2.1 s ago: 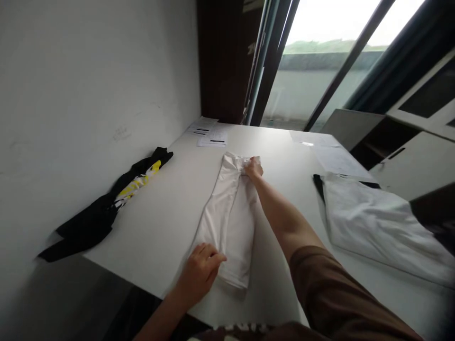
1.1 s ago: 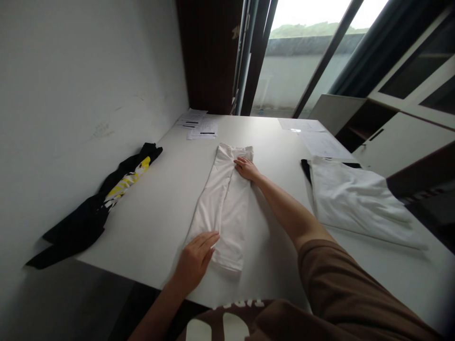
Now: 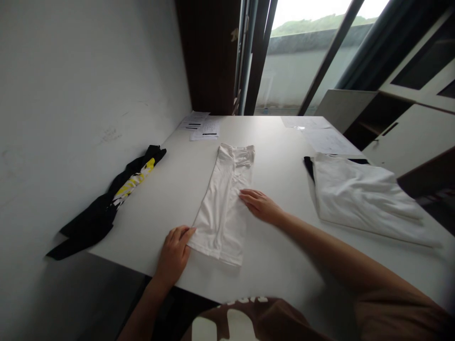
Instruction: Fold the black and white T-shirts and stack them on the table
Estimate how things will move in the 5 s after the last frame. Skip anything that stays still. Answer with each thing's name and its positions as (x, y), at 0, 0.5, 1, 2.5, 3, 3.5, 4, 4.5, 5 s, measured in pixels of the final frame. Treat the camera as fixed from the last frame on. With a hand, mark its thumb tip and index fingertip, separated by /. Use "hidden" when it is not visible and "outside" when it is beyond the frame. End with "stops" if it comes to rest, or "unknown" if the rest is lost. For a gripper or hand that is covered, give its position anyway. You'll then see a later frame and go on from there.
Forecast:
white T-shirt: (225, 202) (228, 200) (227, 196) (229, 241) (229, 212) (229, 202) stops
left hand: (185, 245)/(197, 230) (187, 230)/(198, 228) (198, 231)/(210, 223) (197, 250)/(214, 258) (213, 181)/(222, 182) (217, 167)/(220, 171) (215, 172)/(214, 167) (233, 188)/(233, 179) (228, 188)/(228, 179)
right hand: (247, 204)/(238, 197) (239, 246)/(227, 233) (231, 242)/(223, 227) unknown

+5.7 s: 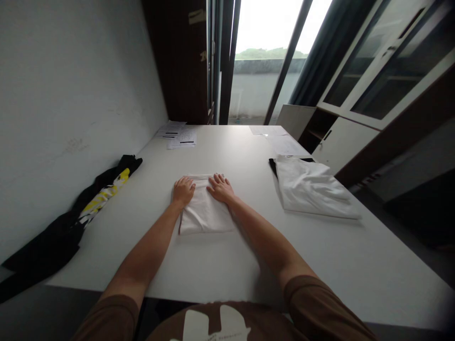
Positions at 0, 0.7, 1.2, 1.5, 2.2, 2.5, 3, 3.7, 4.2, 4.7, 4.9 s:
white T-shirt: (205, 204) (216, 196) (213, 193) (213, 194) (212, 204) (215, 204) (214, 203) (214, 204) (219, 216) stops
left hand: (194, 184)/(195, 179) (218, 220)/(220, 202) (221, 218)/(217, 197) (215, 219)/(213, 199) (205, 216)/(206, 210) (214, 194)/(212, 184) (207, 190)/(204, 180) (210, 193)/(210, 182) (216, 202)/(216, 191) stops
right hand: (207, 187)/(209, 178) (224, 178)/(227, 171) (218, 194)/(220, 185) (221, 201)/(221, 190) (222, 211)/(223, 198) (216, 196)/(217, 185) (220, 196)/(224, 184) (223, 195)/(224, 186) (226, 191)/(221, 186) (223, 195)/(222, 186) (223, 196)/(222, 187)

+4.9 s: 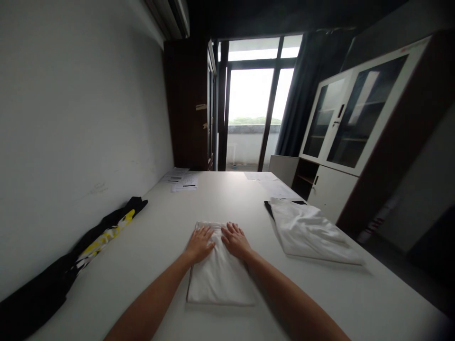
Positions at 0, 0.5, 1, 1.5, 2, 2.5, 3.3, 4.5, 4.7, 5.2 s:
left hand: (214, 243)/(214, 231) (212, 236)/(209, 231) (213, 241)/(213, 230) (204, 235)/(203, 226) (204, 232)/(202, 225) (207, 237)/(206, 227) (205, 236)/(205, 227) (216, 249)/(218, 237) (213, 243)/(215, 233) (204, 235)/(204, 225)
right hand: (222, 237)/(221, 228) (220, 238)/(221, 227) (219, 239)/(219, 229) (219, 238)/(221, 226) (224, 233)/(227, 224) (220, 237)/(221, 226) (222, 237)/(223, 226) (233, 229)/(233, 224) (231, 230)/(231, 223) (224, 237)/(221, 228)

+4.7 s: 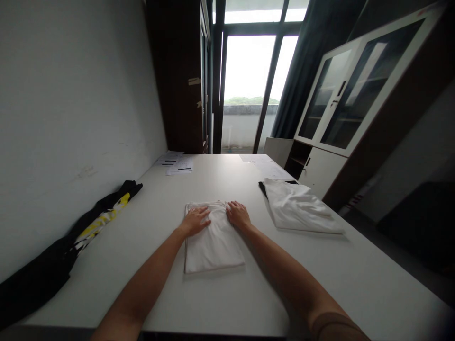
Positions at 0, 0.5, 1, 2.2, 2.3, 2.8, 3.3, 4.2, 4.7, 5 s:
white T-shirt: (213, 237) (210, 232) (210, 232) (210, 232) (210, 232) (208, 232) (211, 239) (207, 244) (210, 245) (211, 246)
left hand: (210, 222)/(211, 213) (201, 215)/(201, 206) (193, 212)/(192, 204) (212, 224)/(211, 212) (212, 223)/(211, 212) (206, 216)/(209, 211) (198, 213)/(197, 213) (197, 215)/(195, 205) (202, 211)/(199, 196) (204, 212)/(203, 196)
right hand: (227, 209)/(227, 203) (220, 215)/(218, 208) (221, 215)/(218, 208) (221, 214)/(222, 214) (220, 215)/(222, 214) (217, 218)/(218, 217) (220, 218)/(220, 217) (211, 225)/(210, 218) (212, 220)/(210, 206) (211, 216)/(211, 211)

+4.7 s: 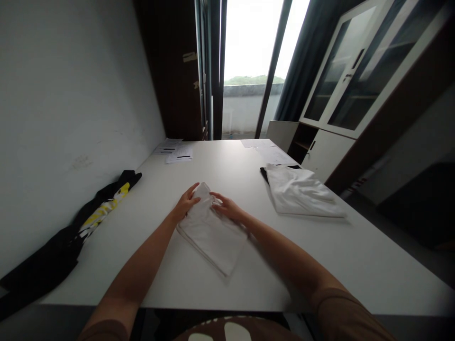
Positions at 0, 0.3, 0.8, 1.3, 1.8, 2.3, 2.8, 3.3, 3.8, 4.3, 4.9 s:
left hand: (202, 199)/(199, 183) (205, 200)/(203, 183) (205, 206)/(207, 202) (203, 203)/(203, 201) (202, 198)/(199, 199) (203, 196)/(202, 192) (204, 196)/(203, 193) (198, 202)/(196, 204) (200, 200)/(201, 198) (199, 202)/(204, 202) (201, 202)/(204, 198)
right hand: (213, 207)/(211, 194) (212, 203)/(212, 199) (214, 206)/(214, 204) (212, 203)/(215, 205) (213, 201)/(215, 198) (219, 196)/(213, 191) (214, 201)/(207, 198) (221, 196)/(212, 191) (217, 199)/(213, 198) (214, 200)/(210, 201) (213, 204)/(205, 198)

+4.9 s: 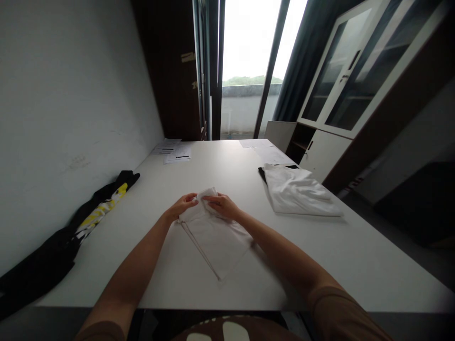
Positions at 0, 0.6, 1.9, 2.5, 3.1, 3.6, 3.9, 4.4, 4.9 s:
white T-shirt: (214, 233) (214, 234) (221, 226) (229, 216) (281, 193) (289, 170) (293, 179) (290, 189) (288, 187)
left hand: (199, 202)/(202, 198) (198, 202)/(202, 197) (195, 199)/(197, 197) (196, 195)/(197, 196) (193, 195)/(196, 193) (195, 196)/(197, 194) stops
right hand: (211, 204)/(203, 198) (210, 207)/(203, 201) (219, 194)/(208, 187) (225, 186)/(213, 180) (278, 161)/(268, 156) (293, 141)/(286, 137) (305, 152)/(305, 149) (310, 190)/(316, 188) (303, 188)/(310, 182)

